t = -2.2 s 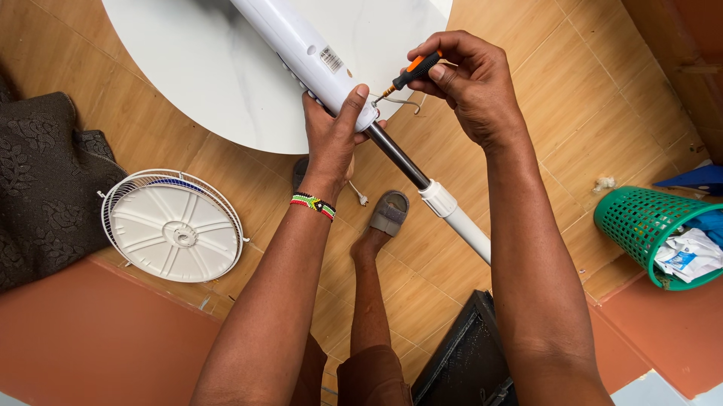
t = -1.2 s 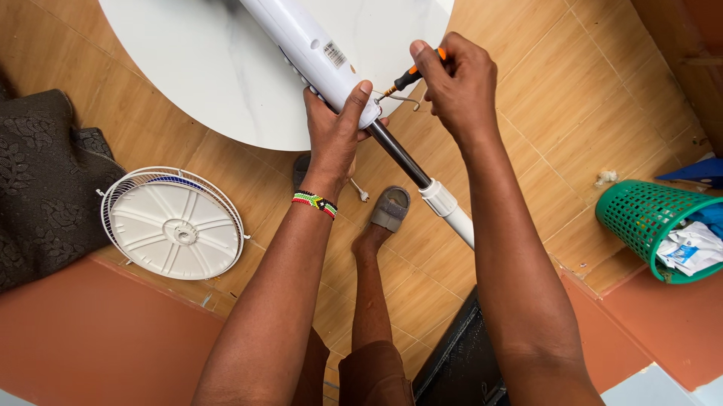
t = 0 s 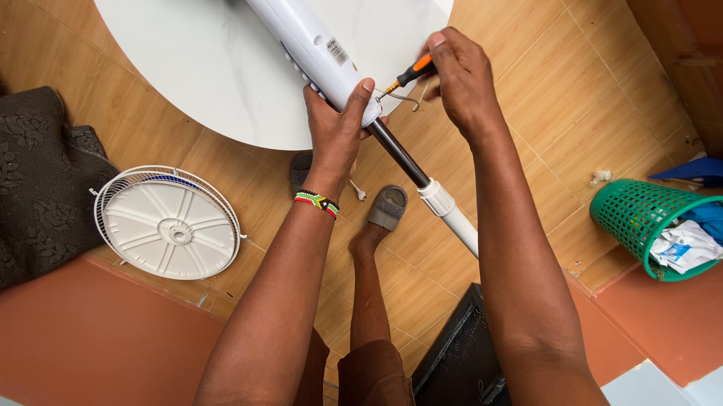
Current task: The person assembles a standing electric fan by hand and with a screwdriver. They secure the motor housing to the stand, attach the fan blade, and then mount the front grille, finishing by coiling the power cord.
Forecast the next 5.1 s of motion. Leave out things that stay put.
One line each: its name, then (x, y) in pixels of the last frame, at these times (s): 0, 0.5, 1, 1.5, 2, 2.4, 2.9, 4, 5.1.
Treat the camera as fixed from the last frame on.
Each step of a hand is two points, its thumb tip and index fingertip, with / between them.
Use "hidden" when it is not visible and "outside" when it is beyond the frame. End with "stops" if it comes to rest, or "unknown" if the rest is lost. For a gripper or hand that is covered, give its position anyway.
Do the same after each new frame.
black and orange screwdriver: (411, 72) (412, 77) (413, 80) (411, 76) (412, 70) (412, 83) (397, 30) (385, 64) (385, 64)
white fan stand with motor housing: (365, 107) (365, 108) (365, 109) (366, 109) (367, 111) (367, 113) (376, 117) (370, 143) (389, 125)
left hand: (371, 83)/(339, 75) (371, 82)/(337, 76) (370, 81)/(338, 76) (372, 81)/(339, 77) (372, 81)/(340, 80) (372, 81)/(342, 83) (381, 85)/(354, 93) (358, 108)/(356, 120) (442, 178)/(435, 175)
right hand: (428, 36)/(416, 52) (429, 32)/(418, 58) (427, 44)/(436, 75) (420, 48)/(425, 68) (427, 55)/(419, 44) (421, 57)/(420, 67) (398, 44)/(411, 31) (454, 266)/(468, 222) (467, 247)/(476, 228)

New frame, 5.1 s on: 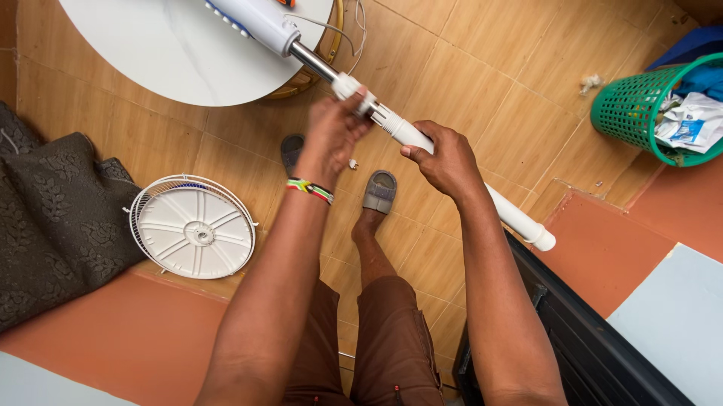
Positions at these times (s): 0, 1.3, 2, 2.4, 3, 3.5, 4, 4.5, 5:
left hand: (361, 89)/(359, 91) (314, 52)/(320, 56) (315, 47)/(339, 45) (308, 51)/(324, 62) (303, 36)/(326, 23) (266, 1)/(295, 24) (318, 10)/(318, 21) (329, 18)/(320, 36) (314, 35)/(311, 32)
right hand: (400, 150)/(410, 134) (332, 95)/(345, 83) (332, 88)/(346, 73) (333, 82)/(344, 56) (331, 81)/(343, 67) (331, 87)/(350, 86) (330, 86)/(343, 78) (342, 91)/(347, 71) (327, 83)/(344, 76)

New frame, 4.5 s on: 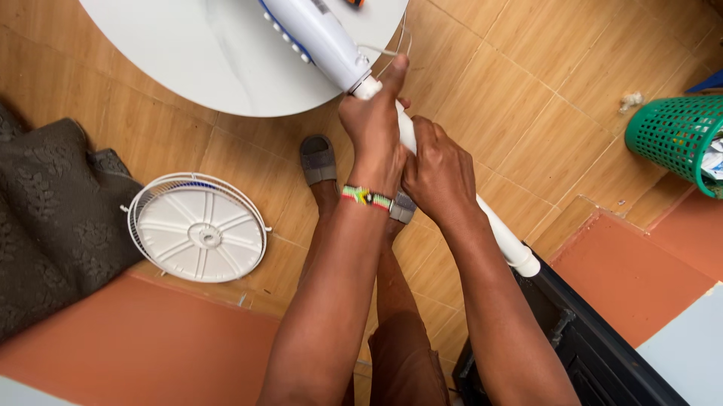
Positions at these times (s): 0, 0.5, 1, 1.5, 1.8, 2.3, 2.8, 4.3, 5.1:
white fan stand with motor housing: (356, 77) (361, 73) (363, 74) (304, 144) stops
round white fan base: (203, 236) (203, 236) (203, 236) (203, 236) (203, 236) (213, 231) (212, 226) outside outside
left hand: (405, 62)/(387, 75) (390, 87)/(383, 77) (370, 106)/(372, 108) (238, 264)/(240, 255) (230, 274)/(227, 269) (261, 237)/(249, 230) (260, 238)/(249, 230) outside outside
right hand: (408, 145)/(415, 122) (396, 140)/(411, 127) (396, 137)/(410, 118) (267, 242)/(259, 225) (228, 261)/(219, 248) (250, 198)/(246, 184) (247, 198)/(251, 180) outside outside

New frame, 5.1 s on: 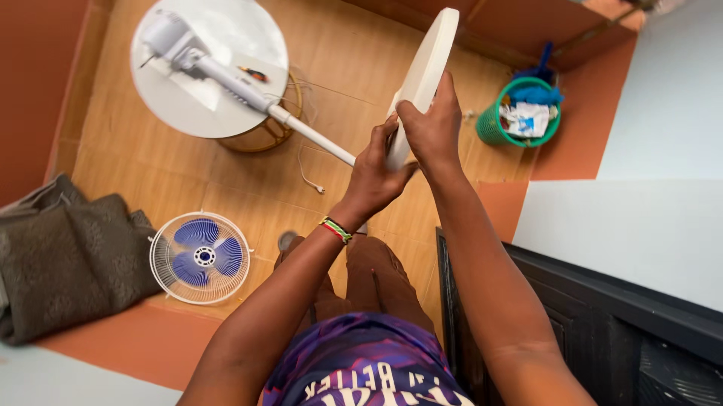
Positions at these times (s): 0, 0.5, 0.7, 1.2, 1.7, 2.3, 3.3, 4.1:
white fan stand with motor housing: (265, 105) (260, 88) (261, 89) (277, 85) (274, 82) (280, 71) (291, 87) (297, 84)
round white fan base: (423, 86) (443, 121) (436, 128) (441, 122) (435, 114) (438, 107) (421, 121) (420, 116)
white ribbed locking nut: hidden (450, 154) (440, 164) (439, 164) (427, 161) hidden (420, 132) (414, 121)
left hand: (412, 161)/(396, 124) (363, 144)/(343, 151) (368, 137)/(363, 141) (383, 119)/(381, 124) (385, 115)/(383, 122) (401, 103)/(389, 121) (394, 87)/(400, 44) (381, 88)/(382, 48)
right hand: (404, 100)/(420, 79) (433, 144)/(443, 137) (425, 154)/(436, 148) (424, 152)/(436, 147) (413, 151)/(424, 146) (413, 151)/(426, 142) (407, 153)/(430, 119) (414, 107)/(424, 129)

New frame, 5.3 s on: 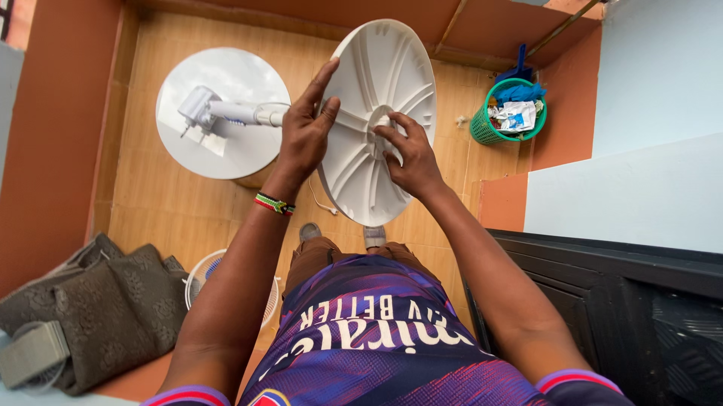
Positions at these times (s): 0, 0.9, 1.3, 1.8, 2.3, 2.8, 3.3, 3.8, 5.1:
white fan stand with motor housing: (253, 114) (244, 132) (265, 95) (276, 83) (280, 86) (277, 86) (274, 87) (276, 87) (278, 80)
round white fan base: (377, 124) (370, 131) (389, 108) (391, 103) (394, 105) (390, 100) (390, 95) (390, 96) (391, 88)
white ribbed locking nut: (384, 129) (378, 137) (396, 118) (397, 114) (399, 117) (399, 109) (398, 105) (396, 108) (399, 101)
left hand: (341, 102)/(334, 61) (331, 108)/(325, 68) (347, 86)/(342, 44) (349, 87)/(345, 46) (348, 89)/(343, 50) (346, 87)/(340, 48) (347, 84)/(338, 46) (346, 87)/(336, 50) (355, 89)/(342, 49)
right hand: (387, 153)/(377, 128) (382, 121)/(387, 135) (398, 139)/(390, 108) (405, 110)/(421, 93) (404, 102)/(410, 106) (389, 120)/(401, 91) (400, 132)/(389, 105) (392, 131)/(401, 89) (393, 118)/(408, 82)

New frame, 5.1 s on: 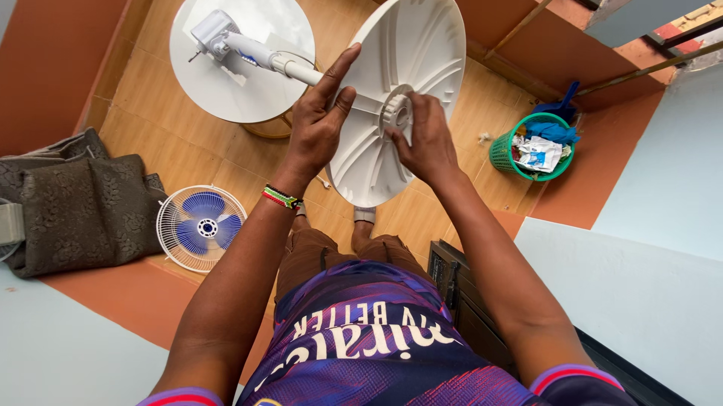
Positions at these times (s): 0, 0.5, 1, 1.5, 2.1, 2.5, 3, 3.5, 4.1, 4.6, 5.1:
white fan stand with motor housing: (273, 60) (273, 61) (275, 57) (269, 63) (300, 72) (307, 78) (302, 83) (295, 75) (287, 48) (292, 21) (239, 48)
round white fan base: (393, 101) (397, 105) (406, 101) (400, 105) (449, 119) (499, 109) (492, 136) (519, 159) (470, 130) (380, 126) (269, 131)
left hand: (355, 92)/(352, 47) (361, 97)/(360, 55) (368, 113)/(364, 74) (367, 123)/(354, 79) (378, 110)/(375, 107) (354, 89)/(356, 92) (365, 83)/(370, 89) (301, 76)/(325, 90) (305, 49)/(296, 40) (330, 61)/(317, 24) (195, 54)/(213, 99)
right hand: (386, 127)/(410, 96) (395, 108)/(415, 110) (405, 99)/(417, 117) (406, 89)/(395, 116) (432, 111)/(450, 95) (465, 136)/(500, 113) (390, 108)/(396, 83) (399, 118)/(403, 118) (302, 63)/(313, 11) (239, 16)/outside (182, 4)/outside

